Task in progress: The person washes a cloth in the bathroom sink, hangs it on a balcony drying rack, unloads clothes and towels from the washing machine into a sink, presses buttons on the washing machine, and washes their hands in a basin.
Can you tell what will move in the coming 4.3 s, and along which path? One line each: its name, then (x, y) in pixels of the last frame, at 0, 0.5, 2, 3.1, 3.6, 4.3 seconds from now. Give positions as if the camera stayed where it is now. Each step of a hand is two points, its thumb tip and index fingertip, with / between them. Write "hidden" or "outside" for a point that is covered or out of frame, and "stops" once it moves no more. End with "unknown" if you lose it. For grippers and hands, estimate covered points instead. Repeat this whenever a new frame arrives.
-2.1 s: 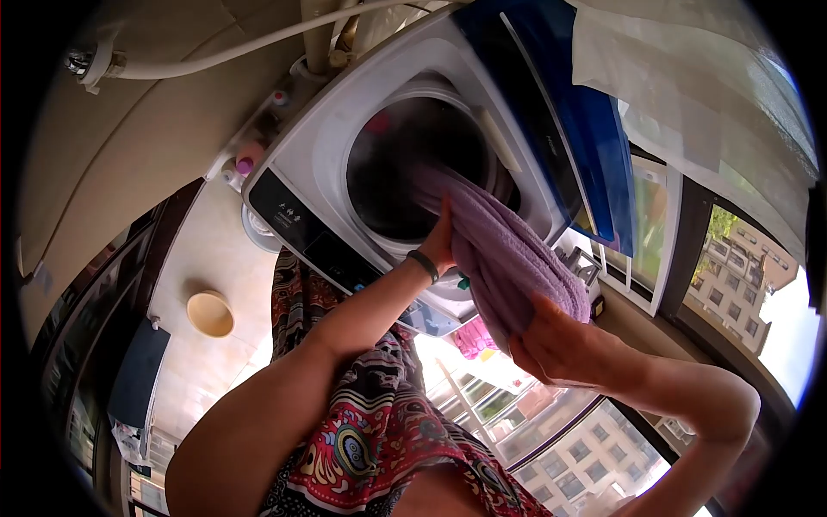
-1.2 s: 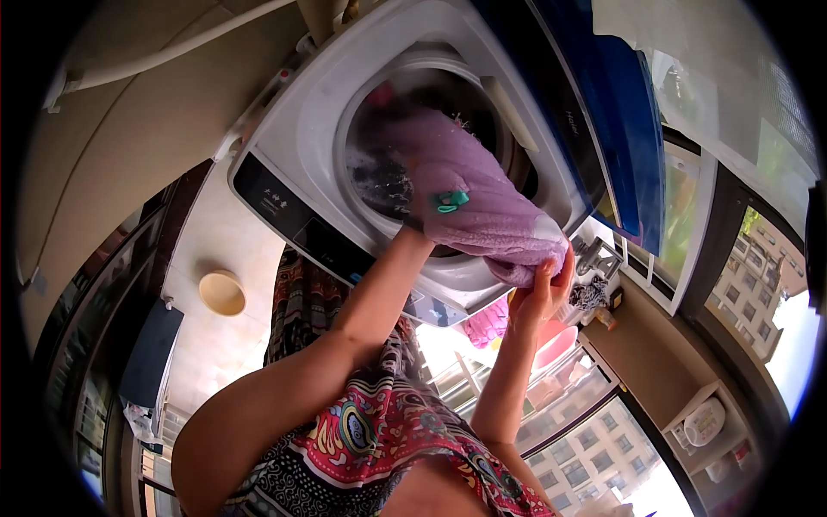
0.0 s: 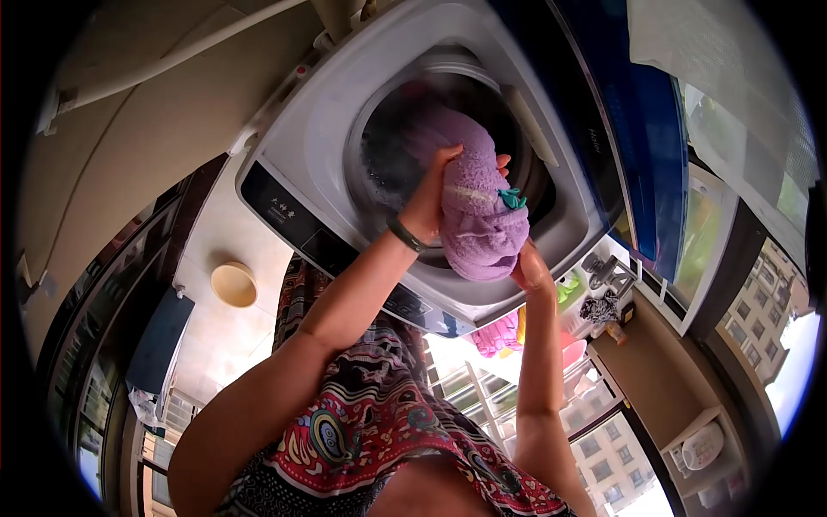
lilac towel garment: (476, 194) (493, 214) (510, 201) (424, 227) (420, 234) (420, 238)
left hand: (459, 146)/(503, 158) (437, 147)/(500, 161) (521, 267)/(528, 244) (502, 229)/(481, 215) (477, 172)/(484, 207) (488, 228)/(452, 230)
right hand: (510, 227)/(489, 219) (496, 296)/(549, 258) (565, 225)/(542, 219) (475, 154)/(471, 145) (503, 189)/(470, 170) (472, 167)/(452, 171)

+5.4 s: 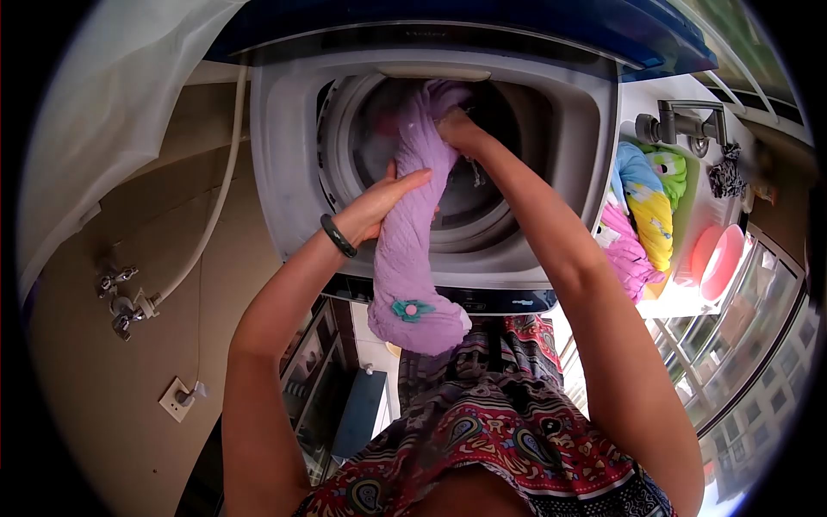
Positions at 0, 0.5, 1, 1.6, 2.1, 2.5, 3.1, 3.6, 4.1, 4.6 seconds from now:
lilac towel garment: (411, 220) (401, 224) (413, 228) (389, 249) (414, 221) (409, 219) (420, 226) (406, 219) (415, 217) (426, 225)
left hand: (426, 169)/(427, 178) (397, 139)/(415, 165) (448, 159)/(439, 175) (387, 147)/(429, 160) (422, 161)/(440, 174) (418, 158)/(437, 170) (454, 160)/(427, 146) (413, 156)/(434, 170) (433, 157)/(438, 161) (433, 119)/(436, 120)
right hand: (421, 121)/(421, 112) (472, 126)/(427, 129) (414, 125)/(423, 121) (452, 128)/(439, 153) (429, 108)/(426, 105) (459, 99)/(446, 104) (432, 98)/(431, 93) (459, 103)/(438, 106) (429, 86)/(417, 94) (418, 88)/(429, 87)

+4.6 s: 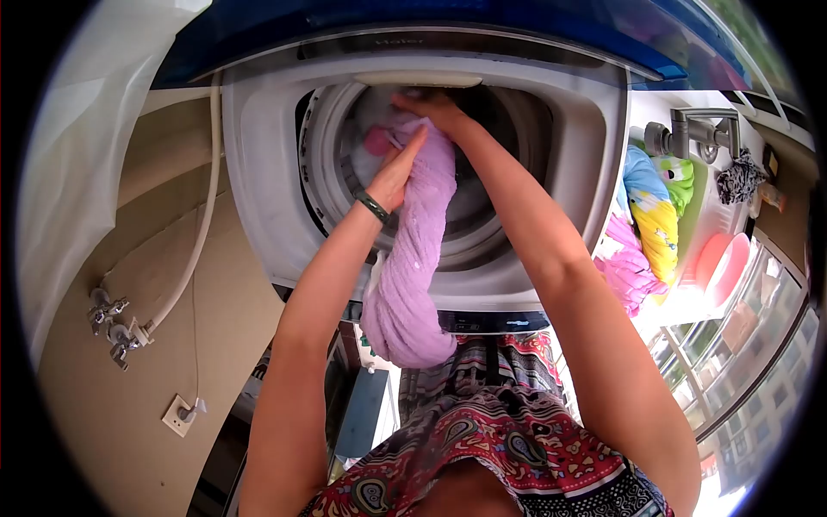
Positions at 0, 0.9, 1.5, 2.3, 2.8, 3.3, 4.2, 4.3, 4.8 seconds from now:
lilac towel garment: (416, 243) (418, 245) (423, 238) (378, 249) (394, 264) (378, 273) (451, 473) (465, 406) (636, 370)
left hand: (420, 131)/(424, 129) (437, 163)/(426, 146) (432, 248)/(467, 233) (377, 233)/(396, 206) (419, 229)/(430, 211) (409, 245)/(388, 230) (389, 377)/(430, 364) (383, 385)/(424, 357) (618, 352)/(642, 331)
right hand: (404, 94)/(418, 91) (402, 123)/(412, 104) (464, 169)/(480, 140) (455, 177)/(456, 185) (409, 196)/(410, 206) (440, 192)/(456, 167) (426, 444)/(421, 427) (452, 465)/(452, 451) (671, 354)/(674, 334)

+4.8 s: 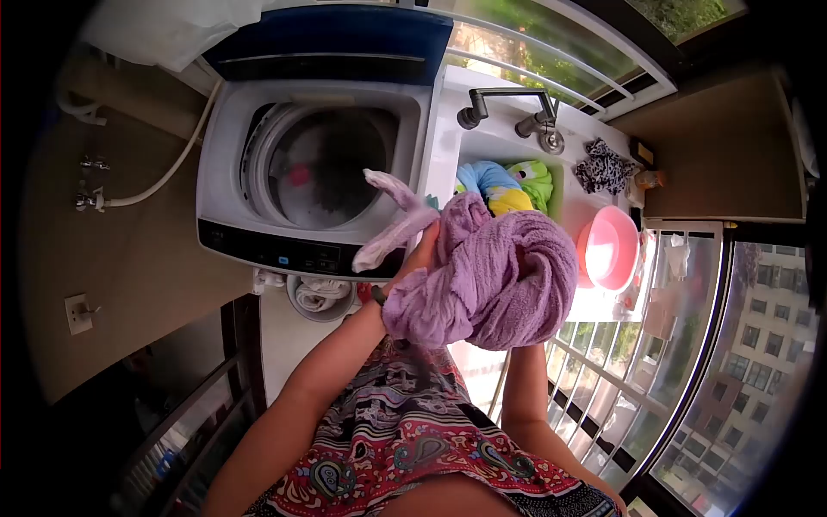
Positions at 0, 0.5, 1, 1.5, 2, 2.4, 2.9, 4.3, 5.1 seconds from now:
lilac towel garment: (481, 274) (521, 231) (515, 220) stops
blue washing machine lid: (329, 45) (329, 45) (322, 46) (287, 159) (301, 159) (311, 157) stops
left hand: (427, 215)/(462, 220) (486, 229)/(484, 228) (359, 233)/(360, 224) (299, 305)/(306, 294) (250, 267)/(232, 238) (241, 251)/(209, 209) (241, 251)/(210, 208) unknown
right hand: (519, 258)/(518, 244) (570, 260)/(570, 263) (339, 74)/(323, 56) (274, 208)/(287, 173) (333, 260)/(319, 205) (322, 271)/(311, 245) (314, 303)/(309, 292) (318, 306)/(313, 295) (324, 314)/(320, 302)

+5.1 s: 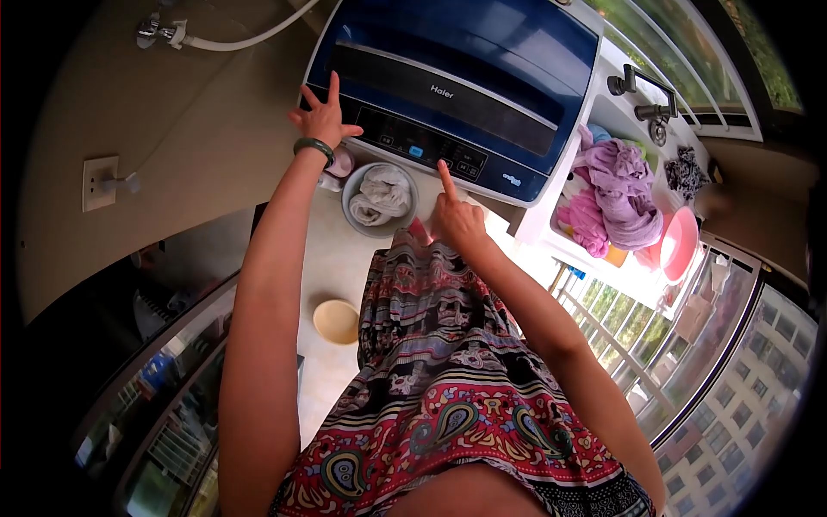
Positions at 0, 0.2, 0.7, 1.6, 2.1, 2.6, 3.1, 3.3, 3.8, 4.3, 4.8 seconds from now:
left hand: (356, 131)/(334, 73) (356, 131)/(334, 73) (357, 131)/(334, 72) (487, 196)/(499, 171) (615, 236)/(624, 224) (600, 230)/(605, 217) (530, 264)/(530, 250) (497, 293)/(495, 280) (362, 354)/(357, 342) (345, 364)/(337, 353) (336, 369)/(327, 358)
right hand: (448, 222)/(447, 207) (451, 226)/(452, 208) (463, 216)/(469, 213) (534, 209)/(535, 210) (621, 247)/(617, 247) (658, 251)/(645, 259) (589, 215)/(586, 214) (545, 208)/(549, 192) (489, 193)/(488, 156) (493, 185)/(490, 149) (493, 185)/(490, 149)

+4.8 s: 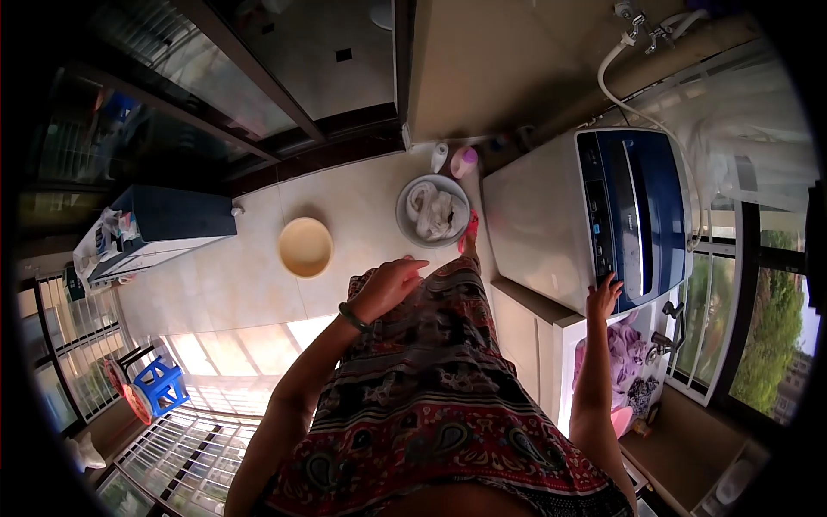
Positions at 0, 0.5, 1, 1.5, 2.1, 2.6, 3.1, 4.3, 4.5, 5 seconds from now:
lilac towel garment: (623, 355) (623, 355) (623, 355) (623, 355) (623, 355) (623, 355) (616, 370) stops
left hand: (419, 280)/(426, 264) (445, 280)/(453, 264) (492, 269)/(501, 253) (590, 257)/(596, 248) (622, 236)/(626, 232) (641, 338)/(646, 340) (639, 344)/(641, 343) (623, 432)/(619, 431) (623, 426)/(617, 422) (608, 416)/(604, 424)
right hand: (591, 288)/(615, 270) (591, 288)/(614, 271) (590, 290)/(615, 272) (606, 286)/(623, 278) (630, 219)/(632, 229) (618, 356)/(625, 358) (635, 367)/(632, 364) (607, 441)/(605, 440) (607, 426)/(602, 426) (608, 427)/(605, 424)

